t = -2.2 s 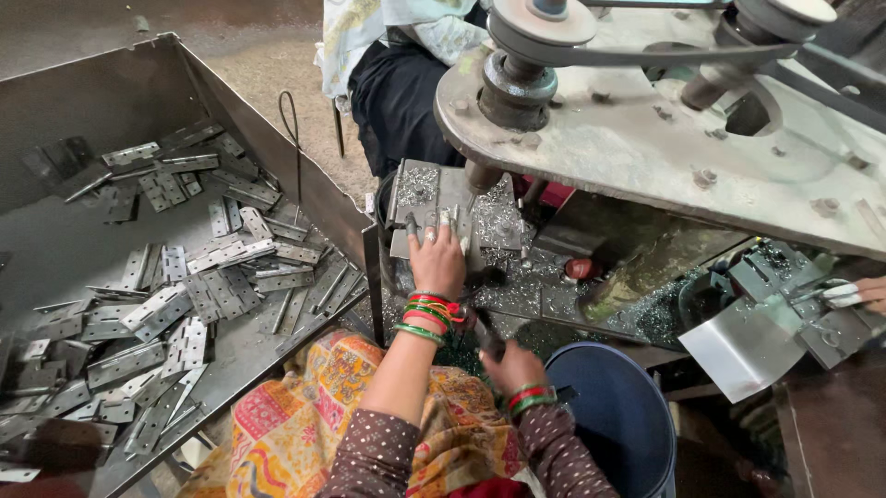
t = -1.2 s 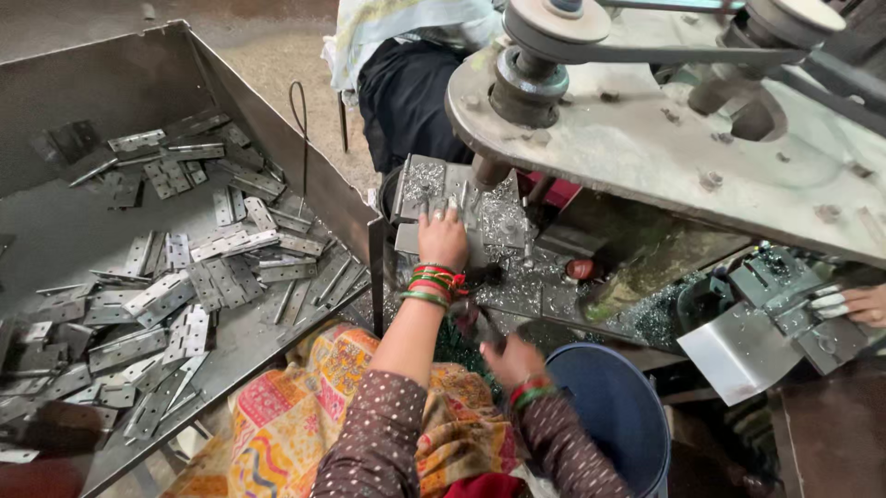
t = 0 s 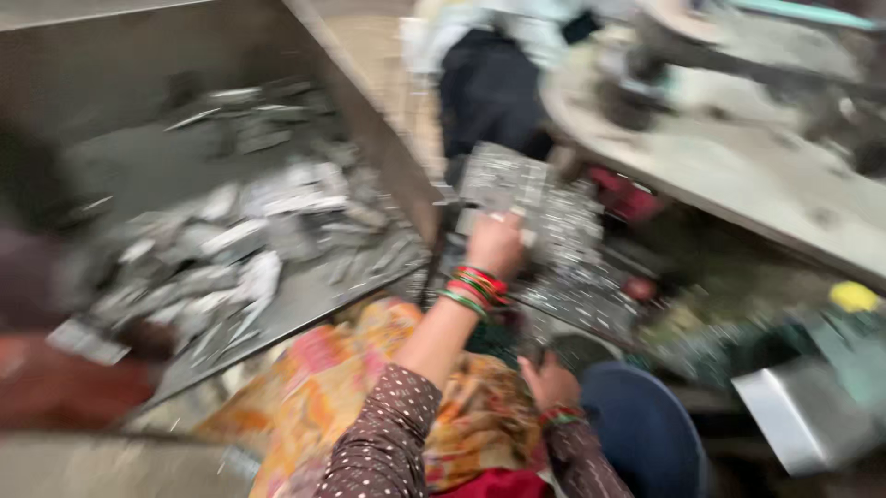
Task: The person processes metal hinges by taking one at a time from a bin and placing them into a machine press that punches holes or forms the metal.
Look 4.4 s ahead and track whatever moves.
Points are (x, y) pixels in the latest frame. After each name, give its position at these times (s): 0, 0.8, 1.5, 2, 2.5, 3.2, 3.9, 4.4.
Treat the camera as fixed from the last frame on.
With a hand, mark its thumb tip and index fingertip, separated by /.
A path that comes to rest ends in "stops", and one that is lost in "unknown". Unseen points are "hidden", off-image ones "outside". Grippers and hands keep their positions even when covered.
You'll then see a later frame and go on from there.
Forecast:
dark machine lever handle: (527, 340) (552, 332) (544, 325) (545, 326) (535, 345) (541, 325) (532, 339) (533, 339)
steel hinge: (515, 194) (549, 175) (549, 175) (549, 175) (549, 175) (549, 175) hidden hidden
steel hinge: hidden (246, 270) (512, 221) (533, 211) (536, 216) (543, 193) (547, 186) (547, 183)
left hand: (516, 242)/(516, 235) (265, 266)/(262, 268) (523, 259)/(515, 232) (530, 243)/(527, 235) (530, 246)/(528, 240) (532, 222)/(532, 217) (531, 228)/(532, 227) (535, 212)/(534, 214)
right hand: (521, 360)/(546, 364) (547, 342)/(578, 345) (537, 338)/(567, 341) (535, 339)/(564, 342) (529, 351)/(556, 349) (532, 345)/(558, 351) (527, 358)/(555, 357) (525, 360)/(549, 359)

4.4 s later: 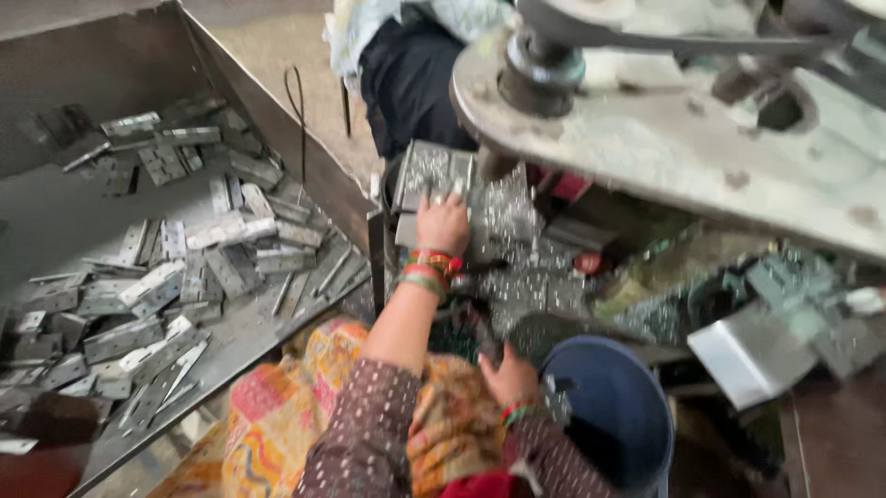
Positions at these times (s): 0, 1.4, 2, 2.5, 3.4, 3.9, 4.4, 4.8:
dark machine lever handle: (486, 336) (493, 322) (496, 321) (493, 312) (493, 337) (491, 333) (495, 341) (512, 321)
steel hinge: (464, 180) (460, 224) (462, 216) (460, 217) (463, 201) (461, 189) (457, 192) (461, 177)
left hand: (458, 212)/(459, 213) (458, 242)/(454, 232) (461, 235)/(458, 231) (459, 240)/(457, 233) (459, 236)/(460, 232) (455, 237)/(455, 235) (461, 250)/(460, 247) (238, 292)/(224, 282)
right hand: (482, 360)/(507, 351) (485, 338)/(514, 335) (487, 338)/(516, 335) (485, 333)/(516, 328) (486, 350)/(510, 343) (485, 341)/(504, 338) (489, 360)/(513, 355) (507, 339)/(537, 332)

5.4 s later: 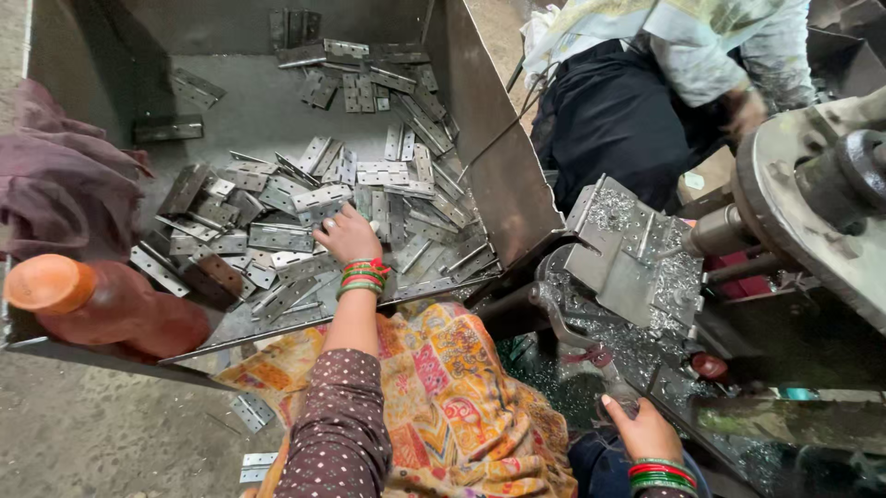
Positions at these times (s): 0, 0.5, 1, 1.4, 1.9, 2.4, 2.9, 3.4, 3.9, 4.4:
dark machine lever handle: (616, 385) (617, 390) (614, 382) (612, 378) (604, 388) (599, 389) (598, 382) (591, 387) (591, 390) (612, 379)
steel hinge: (330, 217) (357, 211) (621, 281) (628, 277) (644, 259) (643, 260) (643, 254) (652, 241) (650, 229) (643, 298)
left hand: (354, 217)/(345, 211) (365, 220)/(361, 211) (608, 324)/(621, 304) (614, 316)/(614, 306) (632, 288)/(627, 279) (625, 288)/(623, 283) (628, 279)/(626, 272) (630, 271)/(625, 269) (629, 260)/(624, 261) (612, 335)/(619, 317)
right hand: (606, 399)/(643, 399) (606, 402)/(634, 410) (601, 394)/(626, 404) (599, 394)/(625, 401) (592, 396)/(614, 408) (588, 400)/(610, 408) (586, 398)/(606, 410) (586, 399)/(602, 408) (581, 402)/(602, 413) (600, 389)/(624, 397)

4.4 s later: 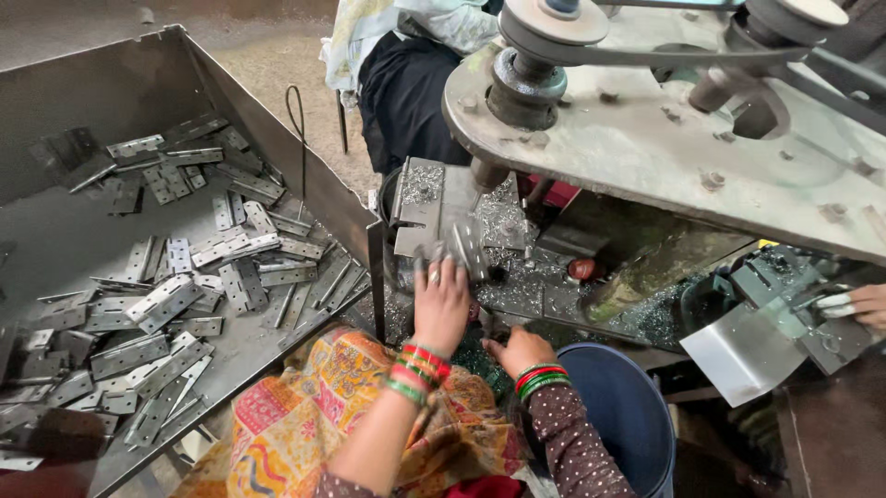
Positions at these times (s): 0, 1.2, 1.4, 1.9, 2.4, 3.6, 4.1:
dark machine lever handle: (493, 325) (488, 327) (487, 338) (487, 351) (483, 352) (491, 322) (492, 326)
steel hinge: (467, 246) (456, 227) (458, 221) (460, 224) (458, 212) (455, 193) (456, 190)
left hand: (458, 290)/(457, 272) (456, 248)/(450, 235) (456, 244)/(452, 235) (458, 248)/(454, 235) (456, 242)/(454, 236) (457, 231)/(454, 232) (458, 231)/(456, 227)
right hand: (484, 339)/(512, 334) (482, 343)/(510, 339) (484, 353)/(509, 352) (482, 367)/(509, 355) (479, 363)/(503, 358) (490, 342)/(515, 334) (487, 340)/(515, 331)

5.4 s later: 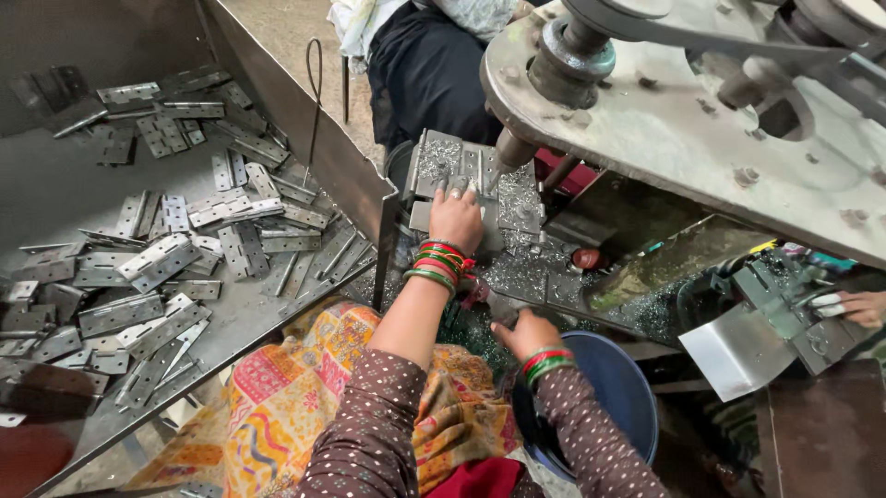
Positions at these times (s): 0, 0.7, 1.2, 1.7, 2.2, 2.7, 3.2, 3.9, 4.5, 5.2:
dark machine lever handle: (501, 307) (498, 327) (520, 320) (524, 321) (500, 306) (498, 306) (498, 318) (494, 306) (491, 321) (497, 313)
steel hinge: (159, 261) (159, 261) (159, 261) (169, 265) (431, 205) (472, 198) (473, 195) (474, 169) (472, 168) (473, 161)
left hand: (473, 212)/(471, 212) (480, 200)/(478, 202) (221, 263)/(220, 257) (186, 279)/(187, 277) (433, 232)/(427, 200) (477, 225)/(471, 217) (479, 222)/(469, 211) (466, 205)/(465, 207) (465, 209)/(465, 212) (467, 195)/(469, 196)
right hand: (494, 329)/(522, 325) (491, 336)/(520, 325) (514, 339)/(538, 325) (515, 339)/(549, 325) (494, 325)/(523, 319) (492, 325)/(523, 319) (490, 332)/(511, 332) (490, 327)/(512, 330) (487, 335)/(512, 327) (493, 323)/(507, 327)

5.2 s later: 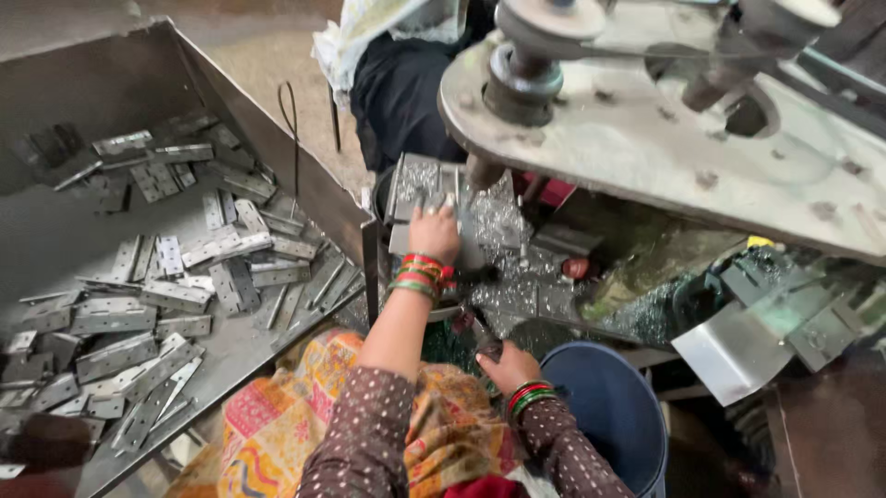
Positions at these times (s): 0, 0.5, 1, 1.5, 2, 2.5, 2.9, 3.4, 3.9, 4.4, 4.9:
dark machine lever handle: (485, 338) (483, 326) (483, 325) (479, 340) (485, 337) (482, 341) (488, 328) (509, 340) (504, 340) (497, 340) (487, 338)
steel hinge: (453, 190) (471, 266) (440, 243) (453, 219) (457, 210) (454, 196) stops
steel hinge: (174, 296) (174, 296) (174, 296) (174, 296) (174, 296) (174, 296) (174, 296) (174, 296) (157, 299) (229, 273) (432, 256)
left hand: (448, 223)/(450, 224) (461, 273)/(463, 257) (456, 262)/(442, 237) (460, 239)/(449, 223) (456, 240)/(454, 239) (450, 234)/(449, 235) (455, 236)/(452, 238) (373, 275)/(370, 262) (179, 299)/(184, 298) (240, 280)/(229, 249) (453, 282)/(442, 259)
right hand: (480, 347)/(495, 350) (477, 341)/(503, 339) (476, 344)/(502, 341) (475, 357)/(501, 358) (478, 353)/(502, 356) (475, 357)/(496, 360) (482, 349)/(508, 348) (497, 356)/(519, 350) (500, 360)/(528, 345) (487, 354)/(517, 348) (478, 353)/(506, 349)

